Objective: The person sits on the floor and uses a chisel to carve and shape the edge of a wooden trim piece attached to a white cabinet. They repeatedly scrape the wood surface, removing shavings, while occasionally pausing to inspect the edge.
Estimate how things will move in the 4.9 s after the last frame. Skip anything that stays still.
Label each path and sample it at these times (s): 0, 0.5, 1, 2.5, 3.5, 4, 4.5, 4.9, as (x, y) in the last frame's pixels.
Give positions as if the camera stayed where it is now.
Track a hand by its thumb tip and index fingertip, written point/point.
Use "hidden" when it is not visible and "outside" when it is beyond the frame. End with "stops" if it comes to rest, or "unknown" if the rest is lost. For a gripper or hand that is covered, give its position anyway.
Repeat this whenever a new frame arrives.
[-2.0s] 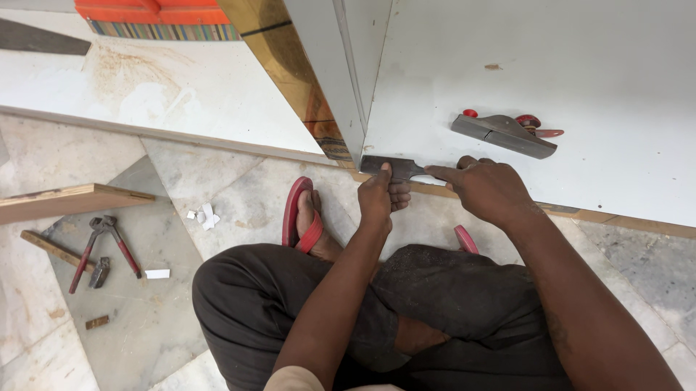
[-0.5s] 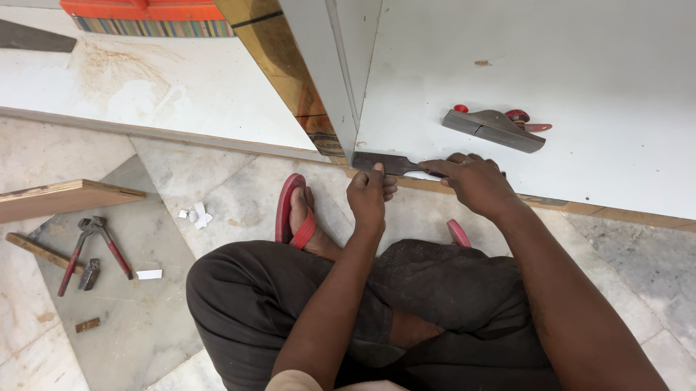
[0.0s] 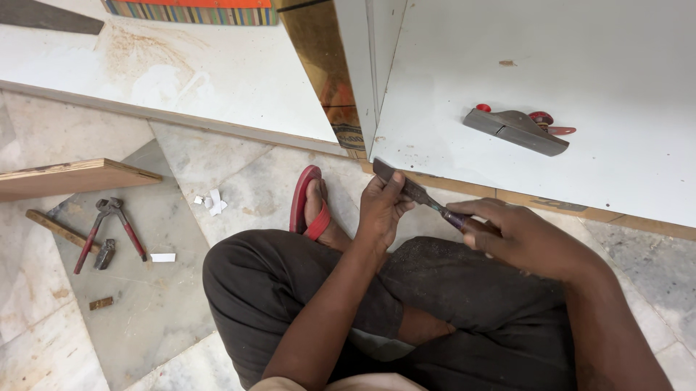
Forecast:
wood-handled chisel: (437, 207) (420, 190) (393, 156) (377, 185) (376, 186) (376, 189) (376, 183) (380, 184)
left hand: (399, 172)/(405, 175) (393, 186)/(407, 199) (391, 175)/(389, 147) (376, 182)/(374, 174) (376, 176)/(375, 168) stops
right hand: (465, 234)/(455, 213) (428, 205)/(450, 180) (372, 174)/(392, 139) (361, 210)/(363, 189) (357, 206)/(366, 186) stops

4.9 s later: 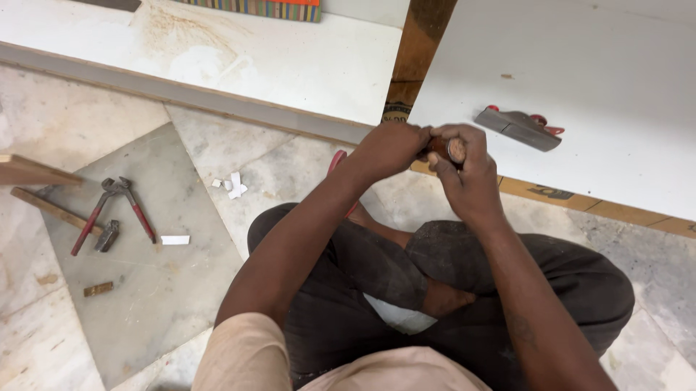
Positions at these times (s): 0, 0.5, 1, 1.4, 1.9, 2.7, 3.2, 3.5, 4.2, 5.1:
wood-handled chisel: (437, 147) (438, 148) (437, 146) (434, 144) (433, 139) (436, 141) (433, 144) (431, 153) (431, 154) (468, 139)
left hand: (423, 147)/(419, 142) (424, 148)/(421, 143) (424, 145)/(422, 140) (421, 154)/(415, 149) (419, 153)/(415, 148) (423, 151)/(419, 145) (420, 152)/(420, 143) (422, 149)/(420, 141) (419, 147)/(421, 139) (452, 137)/(452, 116)
right hand: (430, 155)/(447, 132) (433, 155)/(448, 132) (430, 155)/(445, 130) (430, 158)/(442, 133) (429, 155)/(442, 129) (430, 155)/(445, 129) (428, 157)/(442, 132) (429, 157)/(444, 132) (427, 158)/(444, 135) (493, 164)/(519, 152)

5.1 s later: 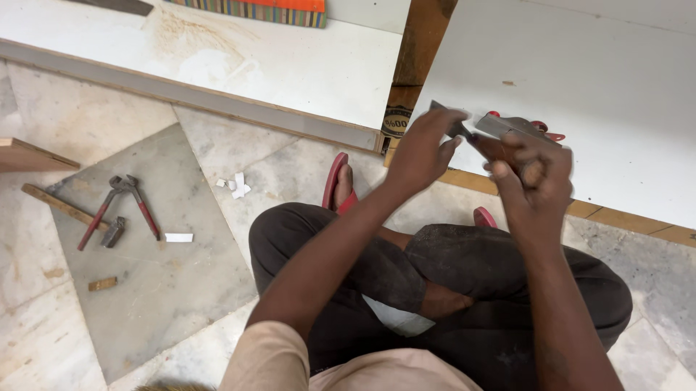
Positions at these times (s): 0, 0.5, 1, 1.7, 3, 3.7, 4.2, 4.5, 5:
wood-handled chisel: (474, 139) (470, 187) (463, 181) (459, 176) stops
left hand: (459, 137)/(460, 116) (442, 175)/(448, 180) (425, 167)/(430, 178) (412, 165)/(417, 178) stops
right hand: (498, 164)/(524, 153) (507, 239)/(503, 212) (483, 205)/(482, 181) (484, 199)/(477, 179) (486, 196)/(476, 175) (472, 203)/(470, 179) (478, 200)/(472, 177) (472, 203)/(471, 182) (477, 198)/(472, 175)

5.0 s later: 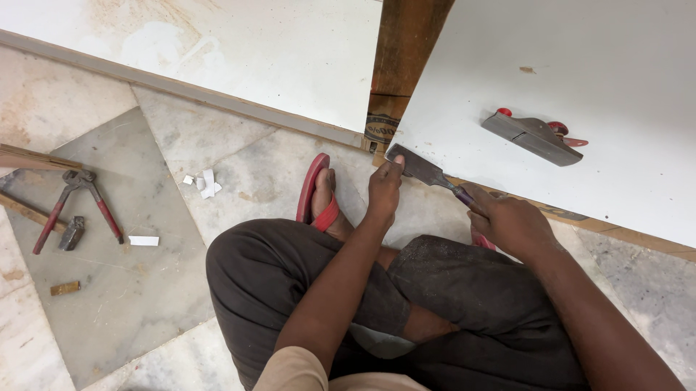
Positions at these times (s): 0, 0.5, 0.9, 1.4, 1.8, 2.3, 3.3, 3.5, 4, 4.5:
wood-handled chisel: (451, 187) (448, 188) (449, 190) (450, 189) (448, 188) (470, 175) (461, 175) (461, 175) (467, 178) (456, 183)
left hand: (401, 158)/(402, 177) (400, 157)/(404, 176) (398, 158)/(402, 177) (398, 159)/(400, 179) (399, 154)/(402, 175) (385, 173)/(381, 160) (395, 155)/(384, 150) (392, 155)/(384, 147) (461, 117)/(446, 120) (406, 157)/(406, 166)
right hand: (472, 215)/(469, 185) (466, 219)/(466, 189) (466, 218)/(465, 187) (469, 215)/(466, 185) (464, 218)/(461, 193) (487, 206)/(492, 192) (476, 207)/(483, 195) (477, 207)/(483, 197) (484, 208)/(492, 198) (485, 220)/(478, 186)

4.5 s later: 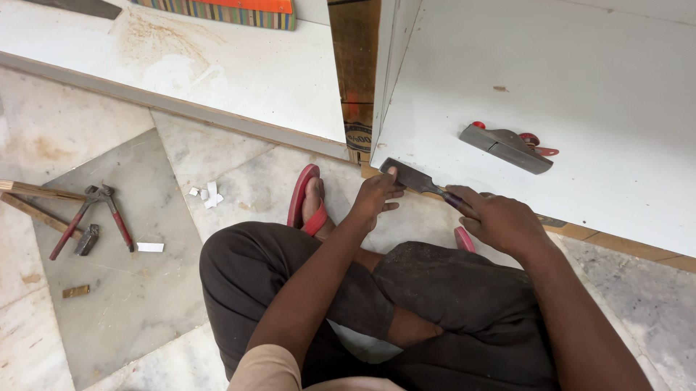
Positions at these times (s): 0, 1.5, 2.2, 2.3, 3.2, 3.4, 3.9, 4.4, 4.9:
wood-handled chisel: (439, 191) (439, 190) (438, 188) (439, 186) (438, 181) (440, 183) (435, 183) (442, 187) (418, 195)
left hand: (393, 169)/(397, 179) (397, 178)/(407, 189) (394, 177)/(403, 186) (394, 175)/(403, 185) (392, 175)/(402, 184) (391, 174)/(400, 183) (390, 174)/(400, 183) (397, 171)/(406, 181) (406, 176)/(414, 184)
right hand: (465, 223)/(458, 192) (471, 216)/(453, 193) (471, 213)/(452, 189) (471, 209)/(453, 187) (470, 201)/(449, 183) (468, 200)/(445, 179) (470, 200)/(443, 178) (472, 209)/(458, 183) (436, 233)/(434, 208)

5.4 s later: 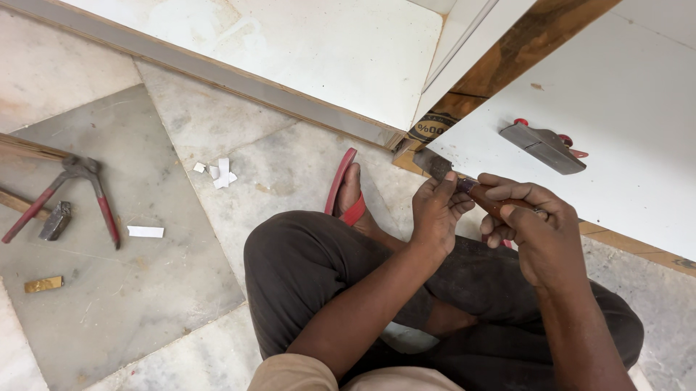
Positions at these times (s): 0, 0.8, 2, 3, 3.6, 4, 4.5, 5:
wood-handled chisel: (463, 185) (460, 180) (463, 180) (463, 214) (462, 210) (462, 212) (456, 208) (453, 199)
left hand: (450, 172)/(455, 178) (450, 170)/(458, 177) (453, 168)/(462, 175) (460, 197)/(470, 197) (445, 180)/(448, 186) (445, 180)/(450, 188) (447, 175)/(448, 183) (449, 174)/(450, 185)
right hand: (503, 207)/(491, 194) (500, 202)/(484, 190) (501, 198)/(484, 187) (473, 266)/(481, 231) (479, 263)/(480, 224) (474, 264)/(475, 227) (462, 256)/(468, 219) (454, 250)/(463, 213)

